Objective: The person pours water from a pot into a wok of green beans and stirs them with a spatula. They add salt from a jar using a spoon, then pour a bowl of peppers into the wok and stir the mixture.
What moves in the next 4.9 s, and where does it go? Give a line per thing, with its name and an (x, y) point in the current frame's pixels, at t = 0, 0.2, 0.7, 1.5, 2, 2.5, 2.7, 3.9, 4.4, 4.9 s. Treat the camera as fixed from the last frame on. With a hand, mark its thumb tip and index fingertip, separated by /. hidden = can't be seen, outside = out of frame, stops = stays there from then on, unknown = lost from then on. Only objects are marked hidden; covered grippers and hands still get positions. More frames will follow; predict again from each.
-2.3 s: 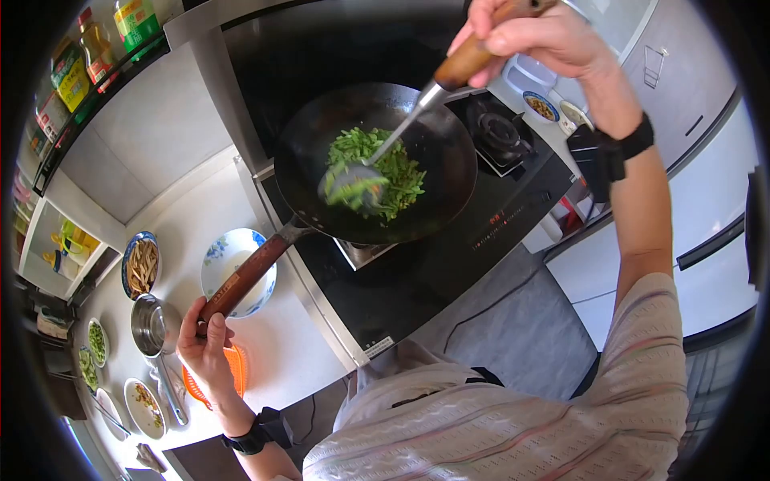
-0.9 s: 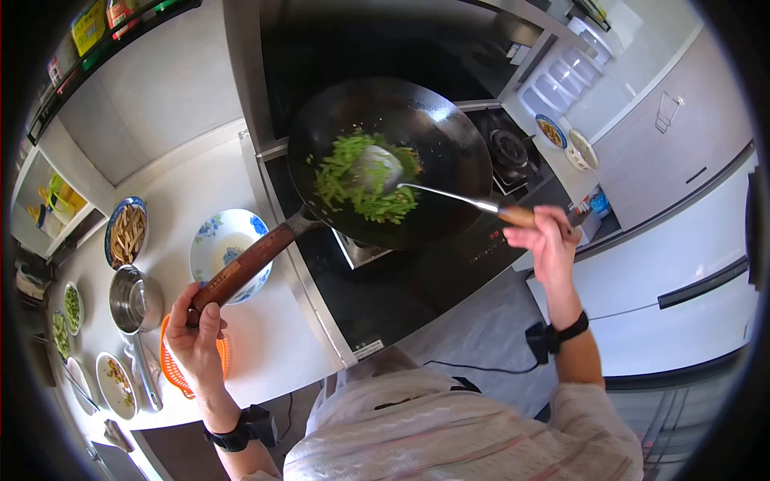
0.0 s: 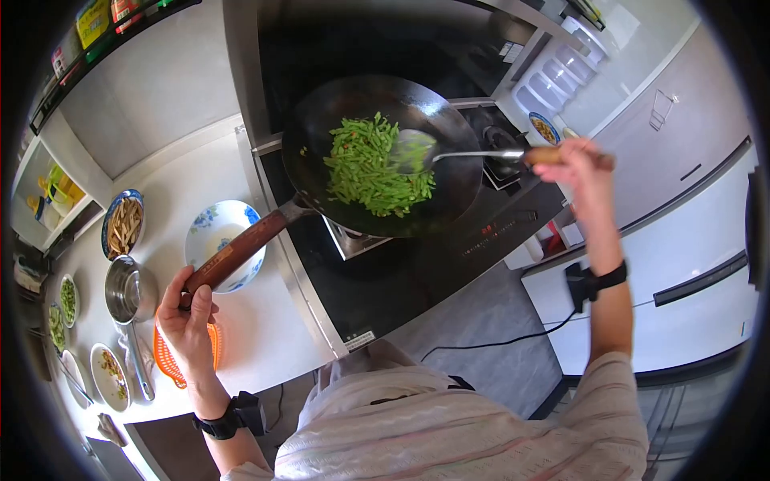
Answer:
metal spatula with wooden handle: (496, 154) (529, 138) (461, 133) (486, 182) (528, 123) (453, 123) (467, 150) (447, 112) (420, 84) (499, 108)
right hand: (569, 144)/(560, 142) (588, 96)/(583, 100) (519, 127)/(514, 125) (553, 183)/(545, 178) (583, 91)/(578, 90) (518, 121)/(511, 117) (556, 148)/(550, 143) (534, 109)/(527, 102) (481, 46)/(471, 45) (558, 80)/(549, 76)

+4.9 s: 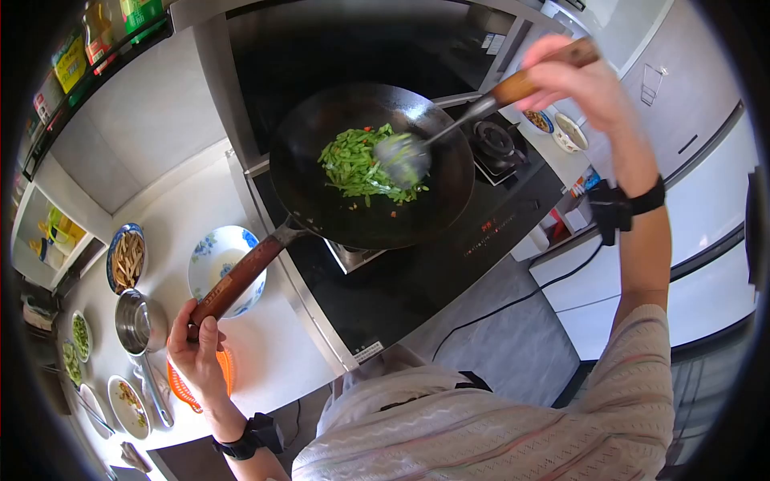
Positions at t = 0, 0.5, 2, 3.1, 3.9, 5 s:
metal spatula with wooden handle: (479, 109) (482, 104) (497, 127) (468, 182) (448, 108) (468, 163)
right hand: (538, 72)/(528, 69) (542, 84)/(533, 80) (548, 86)/(543, 89) (536, 181)/(529, 176) (503, 106)/(499, 100) (538, 159)/(531, 156)

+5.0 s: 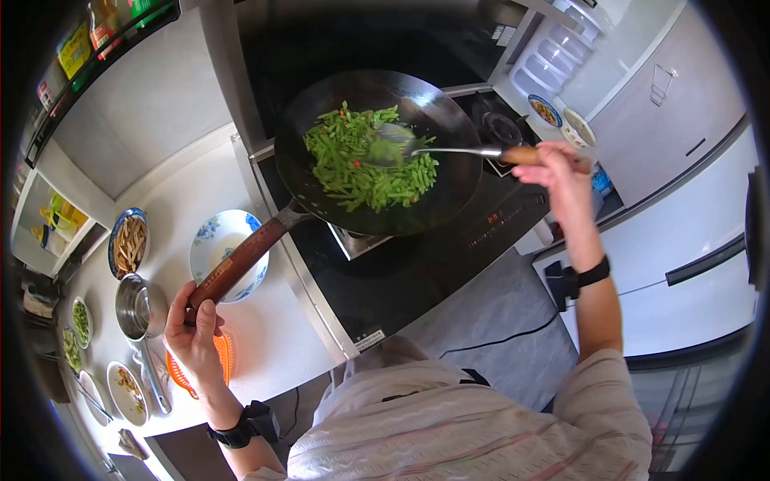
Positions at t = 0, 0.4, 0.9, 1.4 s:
metal spatula with wooden handle: (476, 150) (500, 166) (483, 182) (488, 179)
white bowl with blue flowers: (230, 255) (230, 255) (230, 255) (214, 228)
right hand: (548, 149)/(540, 147) (578, 175)/(574, 168) (557, 194)/(551, 190) (551, 185)/(542, 183)

